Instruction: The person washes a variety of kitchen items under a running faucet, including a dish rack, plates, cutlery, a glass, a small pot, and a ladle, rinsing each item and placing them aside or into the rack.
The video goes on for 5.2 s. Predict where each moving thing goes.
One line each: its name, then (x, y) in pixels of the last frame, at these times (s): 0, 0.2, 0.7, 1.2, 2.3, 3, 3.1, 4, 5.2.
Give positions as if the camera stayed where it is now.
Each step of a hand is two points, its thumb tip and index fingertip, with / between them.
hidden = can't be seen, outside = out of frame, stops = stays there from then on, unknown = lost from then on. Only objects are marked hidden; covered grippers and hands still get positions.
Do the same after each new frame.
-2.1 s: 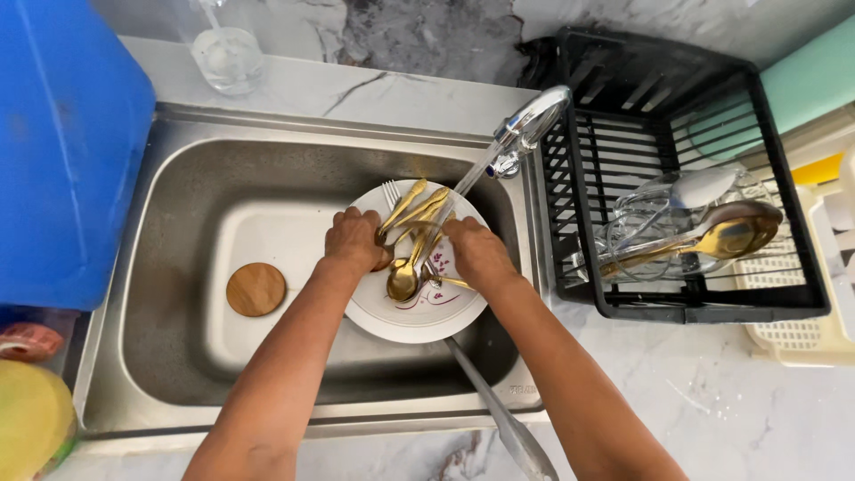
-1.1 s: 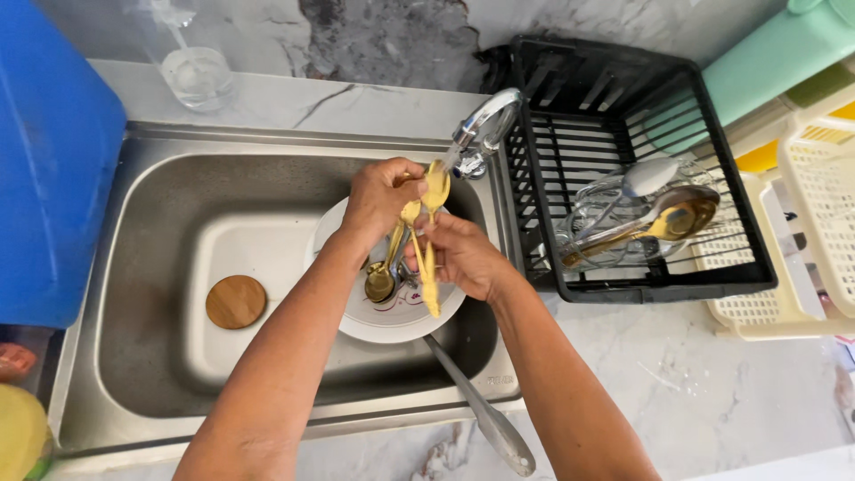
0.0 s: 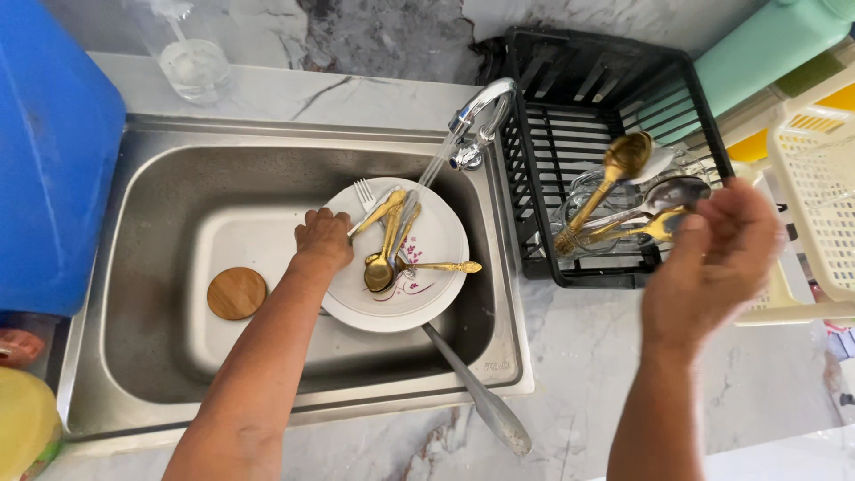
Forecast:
gold utensil and silver fork pair: (374, 214) (379, 218) (417, 222) (436, 216) (618, 178) stops
gold and silver spoon pair: (385, 254) (385, 254) (385, 254) (385, 254) (380, 247) (386, 205) (407, 211) (439, 217) (701, 159)
left hand: (339, 247)/(347, 229) (346, 232)/(355, 225) (406, 203)/(407, 177) (431, 193)/(427, 173) (383, 277)/(364, 254) (374, 194)/(373, 191) (396, 179)/(390, 175) (418, 172)/(425, 163) (382, 239)/(374, 227)
right hand: (679, 220)/(704, 188) (457, 219)/(438, 193) (416, 220)/(411, 224) (433, 218)/(428, 219) (628, 211)/(704, 168) (400, 233)/(402, 224) (407, 229)/(406, 224) (430, 222)/(429, 222) (647, 174)/(669, 162)

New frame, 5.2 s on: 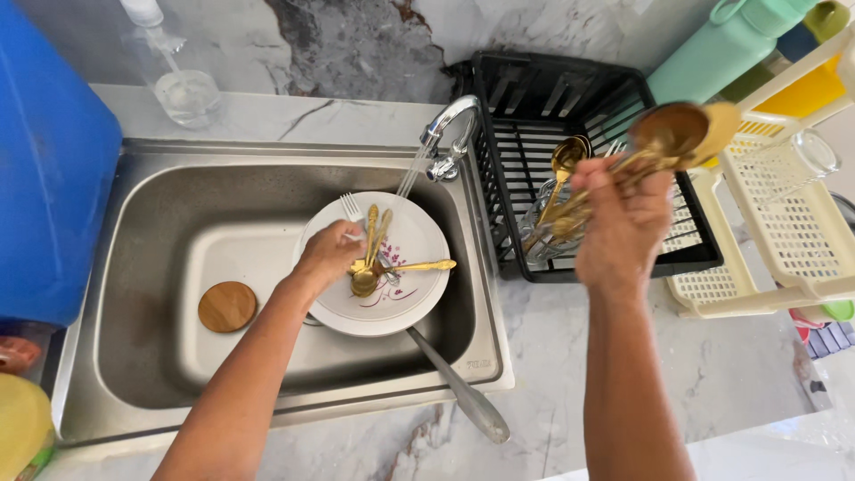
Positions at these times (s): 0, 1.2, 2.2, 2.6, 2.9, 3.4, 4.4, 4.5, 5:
gold and silver spoon pair: (641, 154) (524, 178) stops
bunch of gold spoons: (375, 262) (371, 222) (414, 218) (408, 223) (415, 224) (422, 234) (727, 182) (738, 182) (637, 182)
large gold spoon: (587, 203) (587, 203) (587, 203) (587, 203) (587, 203) (587, 203) (611, 200) (613, 192) (604, 159)
left hand: (369, 245)/(361, 235) (365, 207)/(367, 201) (411, 200)/(401, 171) (405, 199)/(396, 178) (396, 188)/(396, 179) (350, 187)/(354, 187) (561, 236)/(557, 235) (559, 232)/(555, 233) (572, 185)/(561, 181)
right hand: (596, 168)/(612, 157) (383, 249)/(388, 215) (420, 218)/(412, 226) (400, 221)/(409, 226) (416, 218)/(410, 225) (445, 249)/(433, 243) (693, 190)/(714, 171) (699, 190)/(723, 174) (601, 186)/(603, 177)

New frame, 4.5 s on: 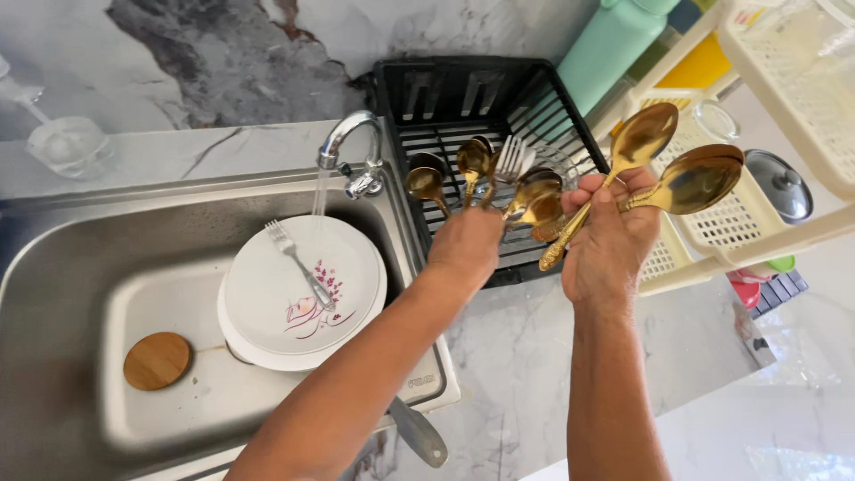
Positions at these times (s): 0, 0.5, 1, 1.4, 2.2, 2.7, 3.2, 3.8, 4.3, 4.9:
bunch of gold spoons: (639, 178) (546, 187) (516, 211) stops
large gold spoon: (521, 203) (492, 172) hidden hidden hidden hidden hidden hidden hidden hidden
silver fork: (299, 263) (299, 263) (299, 263) (305, 271) (312, 266) (304, 270) (348, 256) (521, 190) (464, 209) (464, 209)
left hand: (490, 242)/(487, 244) (490, 196)/(479, 192) (365, 188)/(358, 188) (312, 258)/(282, 255) (285, 261)/(279, 248) (278, 268)/(267, 250) (330, 233)/(315, 227) (328, 228)/(331, 234) (462, 180)/(460, 150) (336, 407)/(341, 380)
right hand: (606, 189)/(625, 170) (514, 195)/(513, 186) (519, 221)/(549, 172) (412, 174)/(393, 145) (316, 280)/(328, 268) (318, 292)/(326, 268) (358, 274)/(356, 266) (514, 201)/(508, 204) (542, 259)/(530, 243) (471, 331)/(492, 296)

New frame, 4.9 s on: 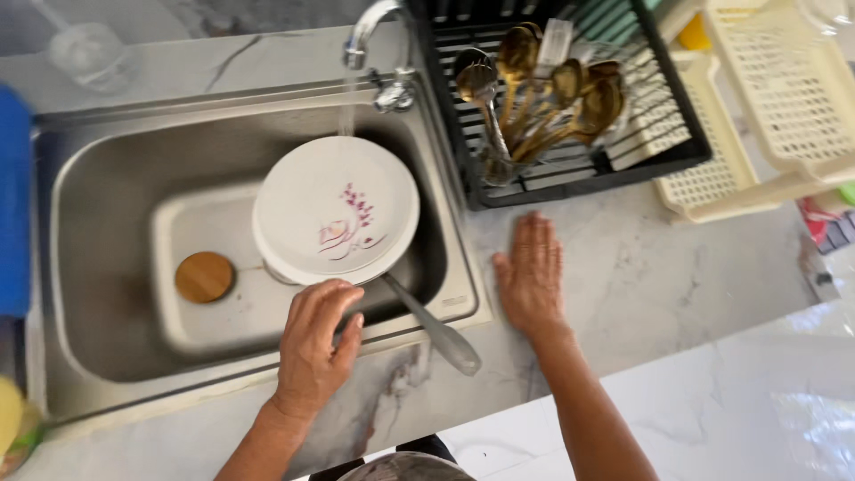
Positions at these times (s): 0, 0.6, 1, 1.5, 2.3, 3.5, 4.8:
white plate with purple flowers: (337, 207) (337, 207) (344, 210) (297, 206) (351, 202) (270, 212) (320, 195)
left hand: (369, 322)/(373, 297) (281, 244)/(265, 211) (288, 228)/(261, 220) (235, 220)/(233, 215) (282, 212)/(276, 194) (247, 219)/(239, 208) (224, 181)/(264, 171)
right hand: (503, 256)/(526, 221) (418, 227)/(411, 209) (348, 202)/(363, 169) (317, 200)/(333, 169) (406, 163)/(408, 150) (384, 84)/(386, 84) (283, 171)/(287, 131)

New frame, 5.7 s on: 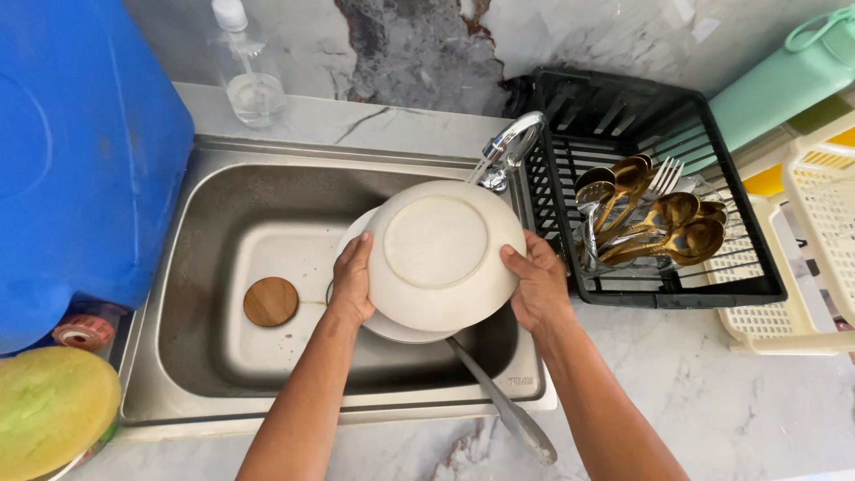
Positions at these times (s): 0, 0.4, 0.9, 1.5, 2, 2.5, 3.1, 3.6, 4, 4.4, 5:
white plate with purple flowers: (444, 254) (417, 266) (423, 260) (396, 292) (459, 289) (374, 301) (248, 292) (260, 292) (268, 296) (255, 298) (335, 314)
white plate with terracotta underside: (405, 321) (405, 321) (405, 321) (405, 321) (405, 321) (405, 321) (405, 321) (413, 271) (417, 273) (421, 279) (442, 275)
left hand: (369, 233)/(373, 231) (357, 199)/(394, 237) (363, 228)/(366, 214) (316, 241)/(332, 255) (360, 246)/(364, 247) (272, 263)/(283, 251) (192, 311)/(177, 286) (212, 304)/(190, 288) (225, 318)/(193, 299) (204, 311)/(187, 283) (265, 322)/(258, 283)
right hand: (504, 246)/(513, 229) (450, 305)/(442, 273) (400, 244)/(414, 207) (469, 285)/(488, 257) (527, 314)/(517, 292) (463, 284)/(456, 257) (456, 278)/(451, 265) (474, 272)/(488, 257) (469, 284)/(495, 248) (480, 280)/(501, 263) (474, 268)/(476, 277)

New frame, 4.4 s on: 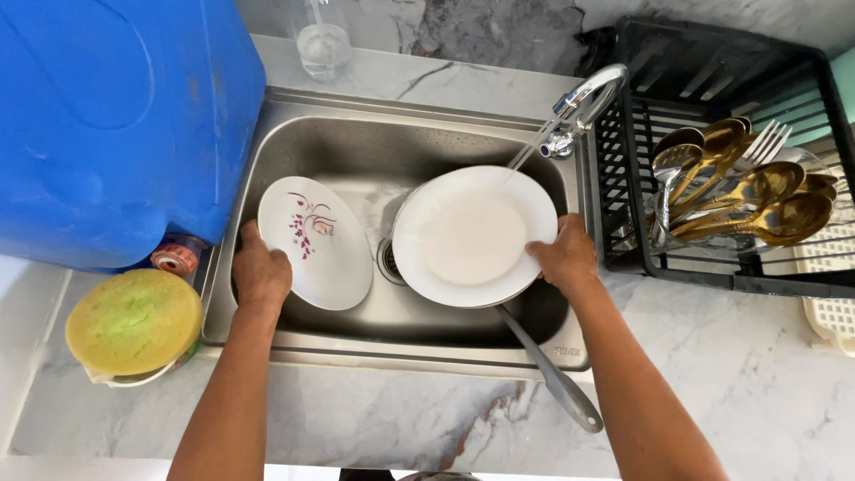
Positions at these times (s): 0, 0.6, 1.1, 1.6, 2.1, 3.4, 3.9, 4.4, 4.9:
white plate with purple flowers: (315, 243) (390, 261) (700, 441) (653, 376) (656, 368) stops
white plate with terracotta underside: (474, 237) (499, 234) (483, 232) (483, 232) (466, 233) (467, 205) (457, 218) (466, 211) (509, 210)
left hand: (271, 250)/(257, 224) (327, 262)/(321, 226) (516, 442)/(513, 434) (436, 300)/(437, 262) (411, 239)/(382, 221) (398, 199)/(394, 186) (356, 163)/(383, 190) (411, 189)/(396, 181) (461, 179)/(444, 160)
right hand: (534, 242)/(558, 228) (531, 229)/(530, 239) (775, 421)/(764, 400) (734, 387)/(734, 373) (659, 310)/(657, 289) (428, 273)/(415, 229) (505, 248)/(507, 242) (548, 206)/(544, 207) (584, 211)/(571, 216)

